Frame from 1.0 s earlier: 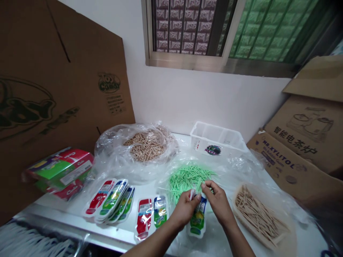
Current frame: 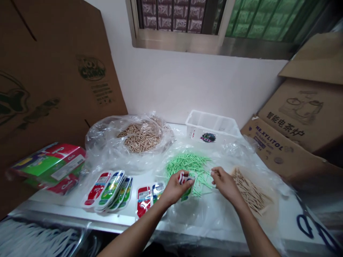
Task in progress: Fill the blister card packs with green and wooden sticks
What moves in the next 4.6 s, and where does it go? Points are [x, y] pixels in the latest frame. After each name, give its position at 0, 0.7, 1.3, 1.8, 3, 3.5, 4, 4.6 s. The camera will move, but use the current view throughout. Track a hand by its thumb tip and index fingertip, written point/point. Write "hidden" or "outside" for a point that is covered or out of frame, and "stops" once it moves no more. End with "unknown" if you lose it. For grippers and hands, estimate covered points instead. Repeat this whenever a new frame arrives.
red and green twin blister pack: [185, 186] [189, 184] [193, 184] [204, 188] [200, 183] [237, 158] [266, 171] [240, 159]
small bunch of wooden sticks: hidden hidden hidden hidden [252, 188] [254, 183] [258, 184] [254, 174]
left hand: [195, 181]/[190, 178] [198, 188]/[195, 183] [202, 190]/[199, 182] [206, 187]/[201, 195] [203, 176]/[200, 183] [237, 154]/[238, 159] [263, 165]/[260, 169] [239, 158]/[238, 162]
right hand: [212, 175]/[209, 174] [207, 176]/[206, 162] [205, 184]/[200, 175] [239, 188]/[243, 196] [254, 185]/[252, 186] [253, 179]/[249, 184] [253, 180]/[250, 178] [254, 168]/[253, 163]

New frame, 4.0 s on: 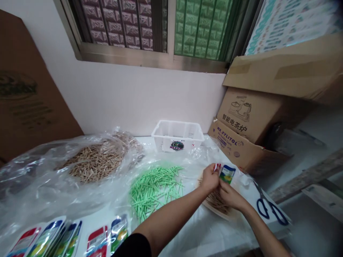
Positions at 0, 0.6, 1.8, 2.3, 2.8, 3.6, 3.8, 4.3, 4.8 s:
red and green twin blister pack: [223, 173] [200, 166] [170, 195] [164, 202] [165, 228] [162, 236] [164, 234] [164, 234] [165, 237]
small bunch of wooden sticks: [220, 188] [213, 179] [178, 188] [177, 198] [163, 195] [158, 197] [157, 196] [159, 197] [161, 199]
left hand: [221, 167]/[219, 171] [198, 166]/[200, 169] [170, 194]/[172, 199] [164, 208]/[171, 202] [165, 203]/[167, 210] [161, 206]/[166, 210] [160, 205]/[165, 211] [160, 207]/[167, 211] [160, 210]/[168, 213]
right hand: [215, 185]/[214, 183] [211, 174]/[212, 168] [180, 193]/[183, 197] [180, 200]/[180, 200] [165, 197]/[164, 198] [161, 195]/[160, 199] [166, 197]/[167, 200] [163, 195]/[164, 199] [163, 196]/[164, 198]

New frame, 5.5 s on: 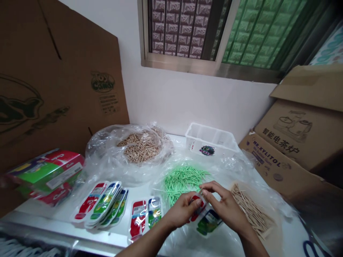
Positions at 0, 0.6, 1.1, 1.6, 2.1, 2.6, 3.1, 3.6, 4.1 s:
red and green twin blister pack: [205, 216] [192, 201] [176, 195] [161, 198] [133, 207] [119, 211] [101, 204] [99, 202] [99, 202]
red and green twin blister pack: [146, 217] [146, 217] [146, 217] [146, 217] [146, 217] [146, 217] [146, 217] [145, 224] [142, 228]
left hand: [203, 201]/[201, 208] [189, 199]/[191, 199] [171, 199]/[175, 181] [157, 198]/[162, 193] [129, 200]/[132, 184] [114, 198]/[119, 183] [108, 194]/[107, 178] [138, 208]/[136, 207] [144, 211]/[145, 201]
right hand: [206, 192]/[201, 190] [217, 181]/[214, 182] [188, 193]/[186, 194] [166, 198]/[164, 188] [142, 199]/[140, 194] [136, 201]/[141, 201] [161, 209]/[163, 215] [157, 223]/[163, 218] [159, 212]/[157, 217]

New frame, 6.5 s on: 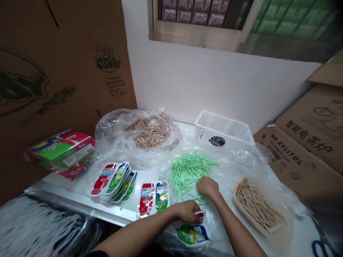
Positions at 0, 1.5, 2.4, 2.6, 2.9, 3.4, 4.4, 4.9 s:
red and green twin blister pack: [193, 229] [206, 164] [207, 164] [202, 164] [206, 171] [196, 174] [200, 178] [199, 183]
small bunch of green sticks: [198, 184] [213, 173] [215, 174] [214, 173] [213, 174] [209, 172] [209, 181] [208, 181]
left hand: [200, 224]/[196, 222] [203, 161]/[205, 164] [204, 162]/[204, 164] [202, 161]/[200, 162] [208, 166]/[205, 167] [199, 167]/[196, 171] [201, 178]/[200, 179] [199, 185]/[203, 184]
right hand: [201, 181]/[203, 181] [215, 169]/[208, 169] [212, 172]/[207, 171] [213, 174]/[211, 174] [214, 177]/[212, 178] [210, 173]/[210, 176] [211, 185]/[214, 192] [215, 190]/[207, 180]

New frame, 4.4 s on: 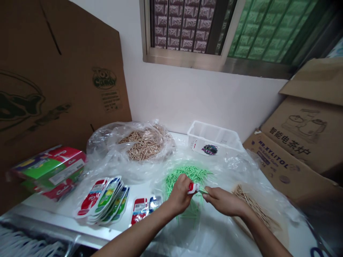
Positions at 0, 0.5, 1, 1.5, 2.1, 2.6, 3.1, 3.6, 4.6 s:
red and green twin blister pack: [192, 188] [192, 194] [193, 201] [189, 204] [192, 206] [193, 207] [195, 208] [196, 210] [181, 189]
small bunch of green sticks: [202, 191] [202, 192] [200, 186] [195, 189] [199, 189] [199, 188] [199, 190] [201, 190] hidden
left hand: [194, 189]/[193, 190] [192, 197]/[197, 195] [198, 194]/[198, 199] [197, 194]/[192, 200] [200, 194]/[194, 199] [201, 195]/[195, 200] [202, 197]/[197, 203] [202, 197]/[199, 203] [189, 194]/[186, 186]
right hand: [204, 195]/[207, 203] [208, 201]/[201, 190] [205, 186]/[199, 180] [236, 181]/[236, 185] [206, 188]/[205, 190] [205, 189]/[206, 190] [203, 188]/[203, 189] [206, 189]/[206, 185] [207, 200]/[206, 199]

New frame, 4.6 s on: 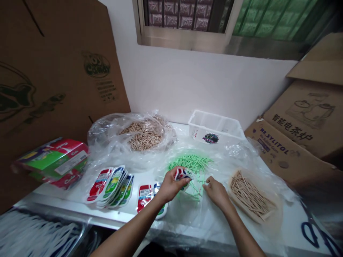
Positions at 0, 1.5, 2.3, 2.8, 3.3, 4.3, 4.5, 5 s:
red and green twin blister pack: [183, 176] [198, 187] [196, 179] [205, 167] [254, 168] [221, 172] [216, 169] [211, 177]
small bunch of wooden sticks: hidden hidden [248, 187] [255, 188] [251, 185] [251, 184] [239, 177] [225, 177]
left hand: [191, 180]/[188, 173] [203, 189]/[203, 186] [200, 177]/[197, 180] [207, 163]/[208, 165] [250, 163]/[253, 168] [223, 166]/[223, 173] [219, 167]/[220, 173] [215, 176]/[211, 182]
right hand: [207, 185]/[207, 184] [206, 188]/[202, 171] [248, 188]/[246, 188] [257, 186]/[250, 183] [250, 183]/[246, 181] [255, 186]/[250, 183] [244, 186]/[239, 184] [230, 183]/[230, 187]

